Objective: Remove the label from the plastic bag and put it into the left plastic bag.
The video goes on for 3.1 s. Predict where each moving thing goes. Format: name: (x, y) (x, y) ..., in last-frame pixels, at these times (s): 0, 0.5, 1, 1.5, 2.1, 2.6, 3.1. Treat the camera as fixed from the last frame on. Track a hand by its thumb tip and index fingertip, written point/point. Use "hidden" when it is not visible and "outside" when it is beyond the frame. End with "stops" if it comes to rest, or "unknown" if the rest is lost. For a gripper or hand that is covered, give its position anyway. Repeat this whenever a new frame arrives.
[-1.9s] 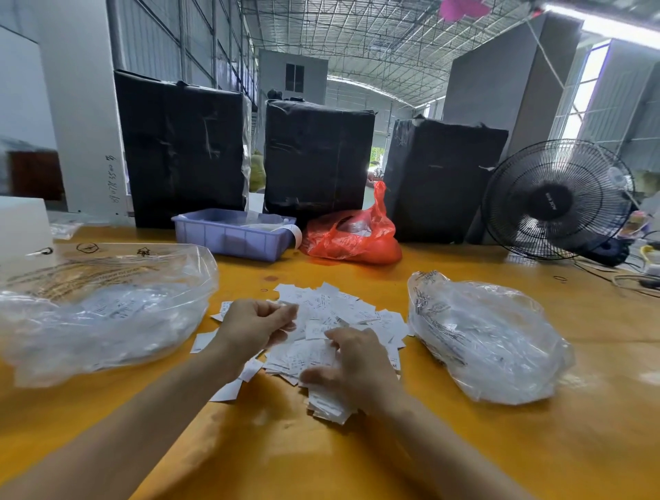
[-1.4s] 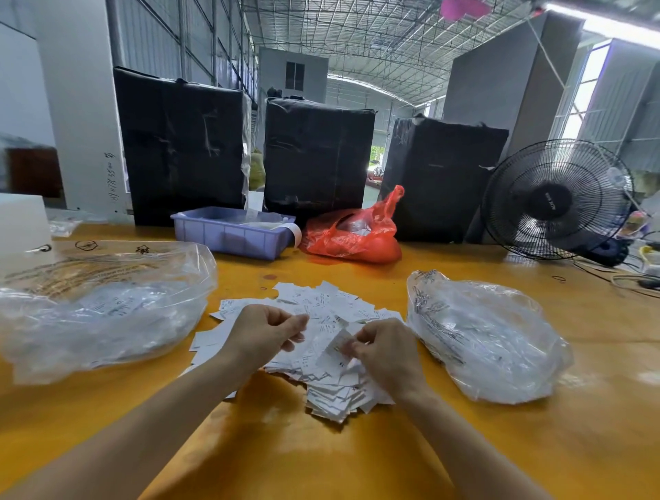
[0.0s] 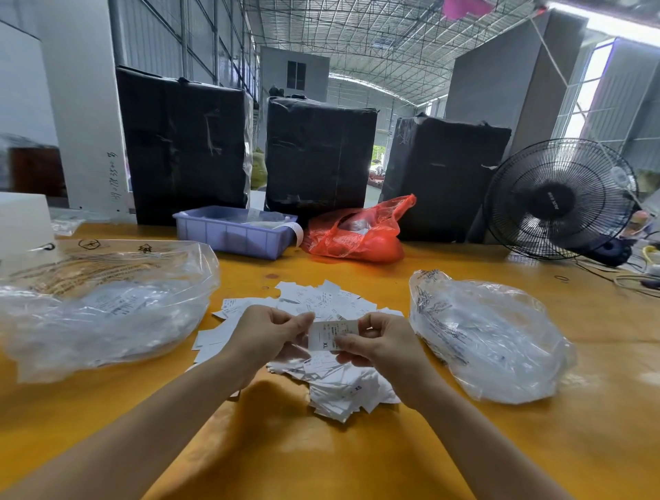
white printed label: (333, 335) (329, 346) (343, 332) (348, 322) (336, 347) (325, 351) (319, 331)
small clear plastic sleeve: (310, 336) (311, 344) (321, 341) (326, 345) (317, 347) (324, 349) (319, 331)
left hand: (314, 313)/(312, 332) (321, 319)/(315, 339) (320, 339)/(320, 333) (325, 346)/(318, 330) (317, 331)/(324, 330) (330, 336)/(331, 333) (324, 305)/(322, 306)
right hand: (335, 341)/(345, 337) (331, 350)/(338, 346) (346, 337)/(354, 338) (351, 324)/(357, 323) (336, 358)/(343, 353) (338, 328)/(327, 346) (317, 331)/(327, 298)

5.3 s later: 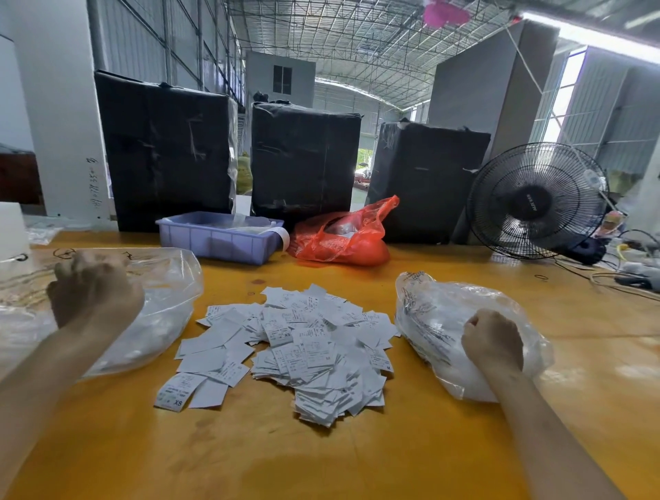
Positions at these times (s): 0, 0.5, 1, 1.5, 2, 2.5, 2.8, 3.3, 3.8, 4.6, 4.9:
small clear plastic sleeve: hidden (433, 299) (314, 340) (317, 334) (314, 325) (318, 341) (320, 333) (321, 338) (290, 326) (298, 344) (301, 347)
left hand: (128, 297)/(113, 286) (301, 332)/(300, 320) (318, 310)/(320, 332) (307, 340)/(308, 330) (304, 315)/(301, 326) (322, 331)/(309, 339) (326, 328)/(326, 332) (322, 338)/(311, 342) (286, 315)/(283, 320) (296, 337)/(290, 346) (300, 336)/(294, 343)
right hand: (480, 329)/(471, 331) (433, 292)/(442, 302) (311, 345)/(320, 350) (321, 338)/(326, 335) (326, 334)/(326, 340) (306, 361)/(310, 343) (311, 352)/(326, 346) (320, 328)/(319, 336) (322, 335)/(321, 327) (306, 356)/(315, 327) (325, 340)/(324, 307)

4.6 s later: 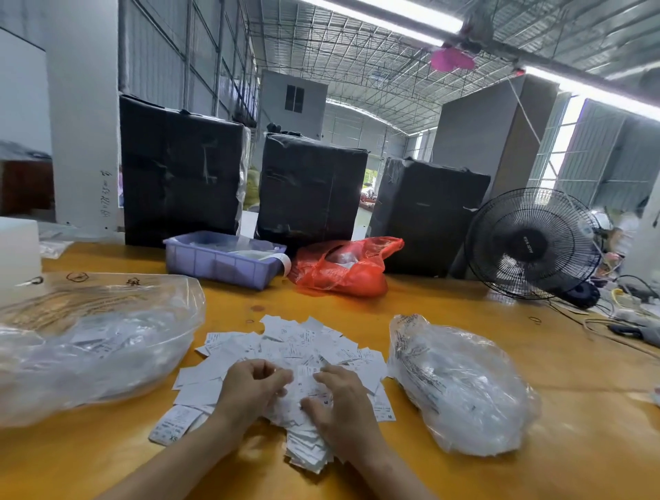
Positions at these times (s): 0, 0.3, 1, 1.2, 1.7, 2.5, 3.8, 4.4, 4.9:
white printed label: hidden (321, 382) (338, 363) (340, 362) (336, 368) (314, 398) (314, 394) (89, 318) hidden
small clear plastic sleeve: (293, 382) (296, 386) (316, 408) (317, 406) (313, 405) (311, 402) (314, 390) (89, 318) hidden
left hand: (292, 374)/(285, 384) (296, 375)/(289, 382) (321, 396)/(320, 403) (319, 393)/(320, 400) (318, 396)/(319, 400) (318, 385)/(318, 393) (314, 382)/(314, 393) (86, 307)/(75, 312) (172, 291)/(169, 275)
right hand: (300, 395)/(311, 364) (319, 380)/(321, 346) (327, 364)/(329, 365) (328, 364)/(330, 363) (324, 370)/(326, 368) (314, 388)/(312, 376) (327, 370)/(325, 378) (458, 356)/(448, 349) (453, 371)/(467, 383)

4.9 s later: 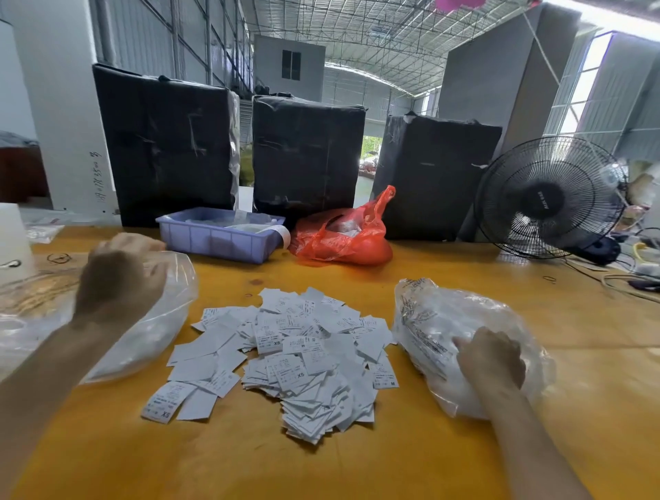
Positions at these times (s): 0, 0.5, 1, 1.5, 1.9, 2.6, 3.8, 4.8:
small clear plastic sleeve: hidden hidden (320, 335) (310, 350) (317, 344) (309, 354) (293, 344) (306, 363)
left hand: (155, 266)/(151, 251) (270, 309)/(274, 296) (320, 354)/(315, 356) (312, 337)/(310, 344) (298, 347)/(307, 340) (321, 372)/(320, 354) (289, 336)/(286, 337) (312, 364)/(306, 362)
right hand: (460, 335)/(475, 346) (458, 316)/(452, 326) (322, 332)/(334, 339) (306, 355)/(330, 355) (328, 339)/(330, 319) (301, 344)/(309, 359) (343, 350)/(326, 339) (326, 337)/(324, 335)

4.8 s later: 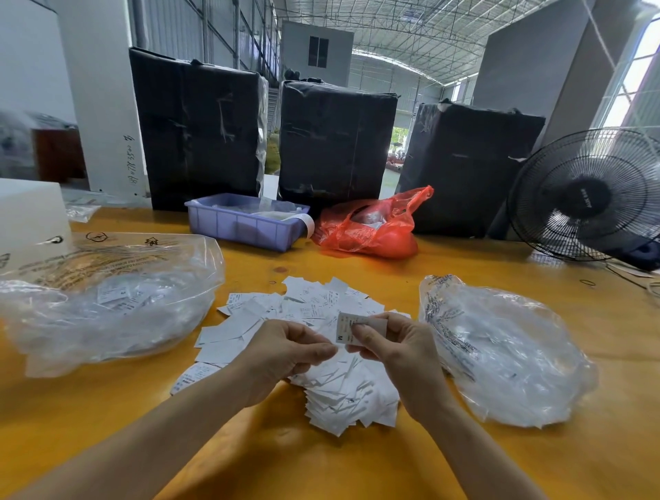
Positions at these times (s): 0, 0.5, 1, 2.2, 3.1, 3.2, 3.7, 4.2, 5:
white printed label: (360, 330) (359, 334) (364, 325) (359, 333) (347, 351) (345, 351) (321, 347) (336, 339) (335, 357)
small clear plastic sleeve: (332, 355) (332, 347) (337, 351) (333, 350) (333, 356) (333, 357) (319, 351) (332, 348) (336, 349)
left hand: (339, 356)/(332, 353) (332, 340)/(333, 341) (339, 343)/(340, 345) (335, 340)/(338, 340) (335, 346)/(337, 346) (339, 350)/(342, 350) (337, 333)/(333, 331) (336, 329)/(337, 335) (340, 336)/(336, 340)
right hand: (353, 330)/(352, 327) (351, 333)/(350, 333) (356, 325)/(356, 323) (350, 331)/(352, 330) (337, 356)/(338, 338) (333, 357)/(331, 331) (319, 350)/(323, 315) (350, 335)/(348, 309) (343, 336)/(342, 341)

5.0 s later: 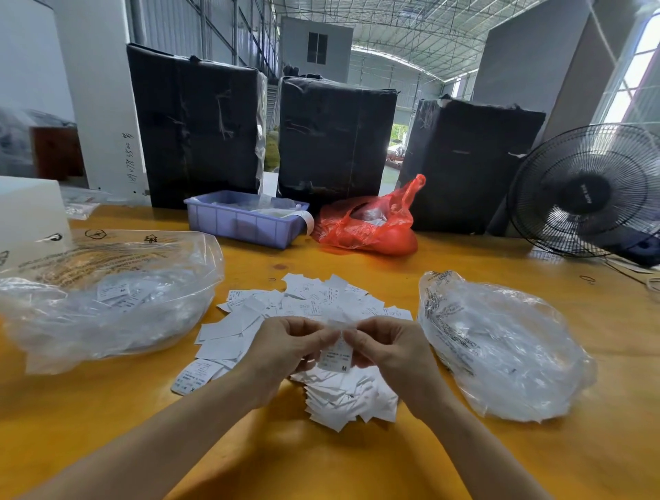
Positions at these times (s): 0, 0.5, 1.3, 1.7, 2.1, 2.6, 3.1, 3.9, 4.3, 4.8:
white printed label: hidden hidden hidden hidden hidden hidden hidden (325, 343) (363, 324) (369, 314)
small clear plastic sleeve: hidden hidden hidden (358, 326) (342, 329) (344, 328) (344, 331) (308, 318) (325, 331) (325, 325)
right hand: (343, 332)/(342, 337) (509, 344)/(499, 334) (480, 331)/(498, 342) (371, 325)/(373, 311) (348, 345)/(348, 329) (356, 316)/(345, 330) (343, 330)/(340, 340) (329, 339)/(333, 337) (364, 325)/(365, 329) (360, 318)/(356, 311)

